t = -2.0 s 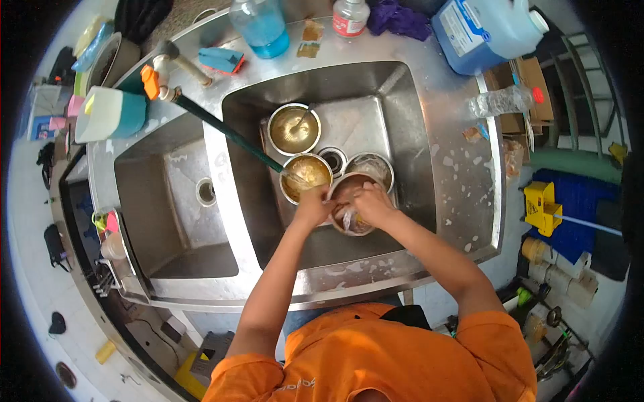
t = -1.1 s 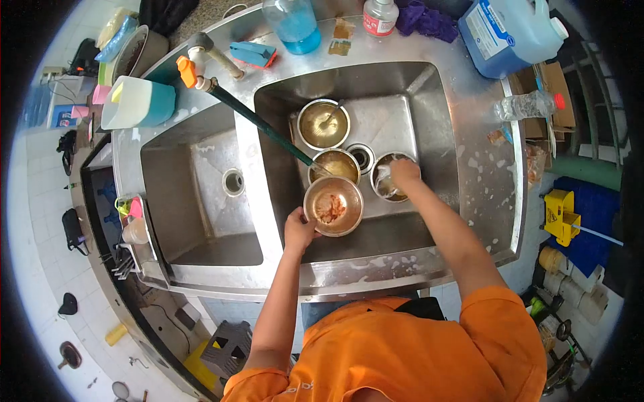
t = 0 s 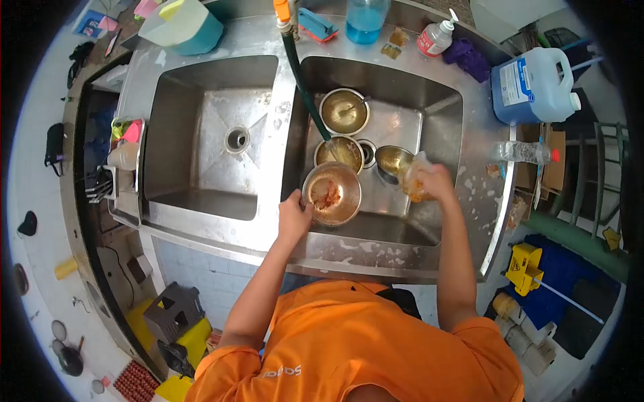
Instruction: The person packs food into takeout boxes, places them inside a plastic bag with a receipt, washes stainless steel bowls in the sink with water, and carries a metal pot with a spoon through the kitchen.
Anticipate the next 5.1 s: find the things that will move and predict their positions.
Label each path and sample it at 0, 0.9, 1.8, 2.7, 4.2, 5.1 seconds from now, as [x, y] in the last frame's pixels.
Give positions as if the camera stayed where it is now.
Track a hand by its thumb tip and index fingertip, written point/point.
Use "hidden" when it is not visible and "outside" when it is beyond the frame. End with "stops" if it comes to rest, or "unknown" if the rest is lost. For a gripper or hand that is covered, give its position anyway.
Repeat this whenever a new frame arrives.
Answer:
steel bowl with red food residue: [331, 194] [333, 202] [325, 195] [327, 178] [356, 156] [356, 156]
steel bowl with yellow residue: [339, 154] [339, 154] [339, 154] [368, 154] [400, 169] [400, 169]
crumpled clear plastic bags with orange sauce: [416, 179] [467, 207] [471, 212] [471, 212] [471, 212] [256, 312]
left hand: [308, 204]/[304, 203] [311, 205]/[306, 207] [305, 206]/[300, 203] [321, 189]/[309, 189] [345, 145]/[348, 148] [222, 293]/[215, 285]
right hand: [419, 174]/[420, 172] [478, 205]/[482, 192] [356, 183]/[356, 186] [375, 172]/[383, 162] [352, 174]/[351, 164] [278, 211]/[280, 206]

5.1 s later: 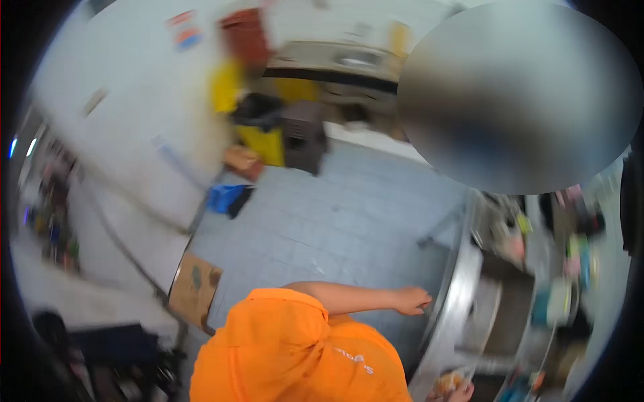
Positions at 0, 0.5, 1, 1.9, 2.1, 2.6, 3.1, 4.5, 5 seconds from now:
steel bowl with oily residue: outside outside outside outside outside outside outside [421, 368] [421, 368]
crumpled clear plastic bags with orange sauce: [452, 384] [325, 257] [205, 105] hidden hidden hidden hidden hidden hidden
left hand: [413, 312]/[419, 305] [270, 130]/[269, 123] [192, 167]/[189, 167] [420, 369]/[420, 374] [463, 341]/[463, 346] [464, 384]/[464, 385] [439, 381]/[440, 370] [444, 380]/[446, 377] [441, 390]/[443, 386]
right hand: [462, 374]/[460, 372] [344, 198]/[339, 204] [274, 96]/[272, 101] [268, 298]/[268, 300] [278, 340]/[279, 341] outside outside outside outside

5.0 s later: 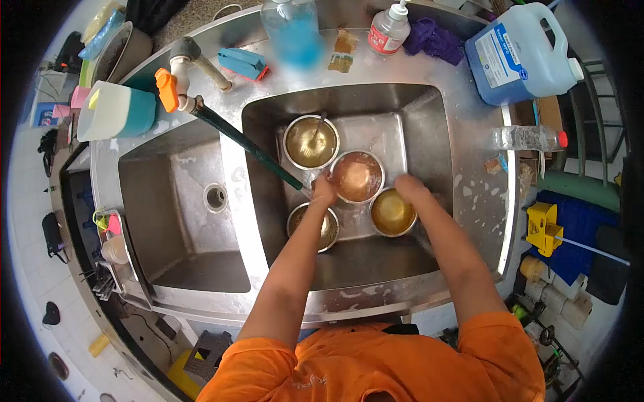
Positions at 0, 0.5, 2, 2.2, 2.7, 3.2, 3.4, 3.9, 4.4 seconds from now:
steel bowl with red food residue: [357, 176] [385, 157] [385, 157] [385, 157] [385, 157] [385, 157] hidden hidden hidden
steel bowl with oily residue: [315, 227] [315, 227] [341, 195] [342, 199] [341, 225] hidden hidden hidden hidden
left hand: [335, 179]/[329, 172] [308, 177]/[313, 183] [291, 268]/[291, 272] [258, 311]/[254, 308] [258, 331]/[258, 325] [406, 274]/[418, 259] [453, 332]/[462, 325] [468, 316]/[467, 309] [548, 294]/[548, 292]
right hand: [399, 188]/[399, 188] [331, 195]/[328, 194] [345, 178]/[344, 172] [335, 183]/[331, 175] [317, 257]/[319, 248] [397, 369]/[383, 345] [447, 379]/[446, 369] [482, 368]/[477, 367] [467, 360]/[463, 359]

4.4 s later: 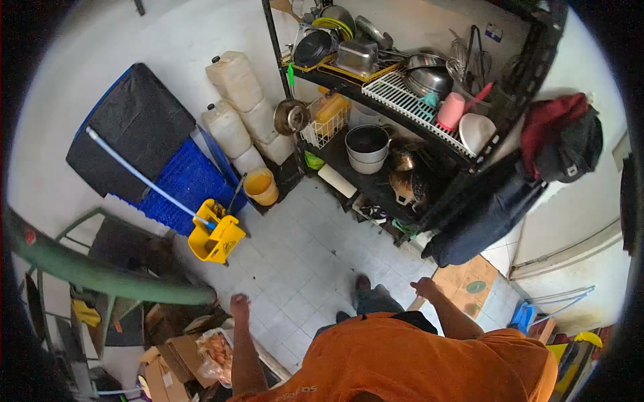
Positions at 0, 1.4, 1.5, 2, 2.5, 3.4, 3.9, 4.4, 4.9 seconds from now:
metal pot with brown interior: [367, 161] [318, 160] [310, 156] [326, 143] [409, 289] [421, 355] [346, 172] [380, 177] [439, 231]
metal pot with dark interior: [367, 144] [371, 184] [362, 171] [351, 150] stops
pink plastic rice spoon: [482, 94] [482, 94] [482, 94] [482, 94] [482, 94] [482, 94] [482, 94] [492, 68] [478, 224]
left hand: [244, 295]/[242, 293] [307, 166]/[303, 167] [298, 164]/[293, 161] [306, 151]/[307, 142] [326, 197]/[334, 182] [358, 263]/[360, 254] [322, 187]/[330, 194] [353, 176]/[360, 179] [419, 216]/[426, 220]
right hand: [409, 283]/[413, 284] [376, 198]/[377, 199] [368, 188]/[365, 189] [314, 177]/[322, 165] [376, 297]/[377, 301] [399, 371]/[397, 376] [429, 108]/[442, 100] [486, 67]/[489, 63] [489, 214]/[489, 215]

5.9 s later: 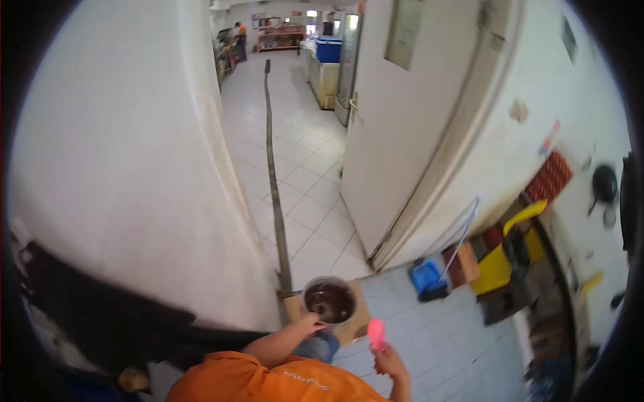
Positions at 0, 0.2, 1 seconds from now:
metal pot with brown interior: [329, 301] [320, 272] [294, 145]
pink plastic rice spoon: [376, 337] [392, 290] [331, 127]
left hand: [319, 317]/[320, 312] [315, 283]/[305, 277] [293, 155]/[289, 155]
right hand: [373, 348]/[372, 351] [390, 298]/[387, 305] [330, 129]/[332, 131]

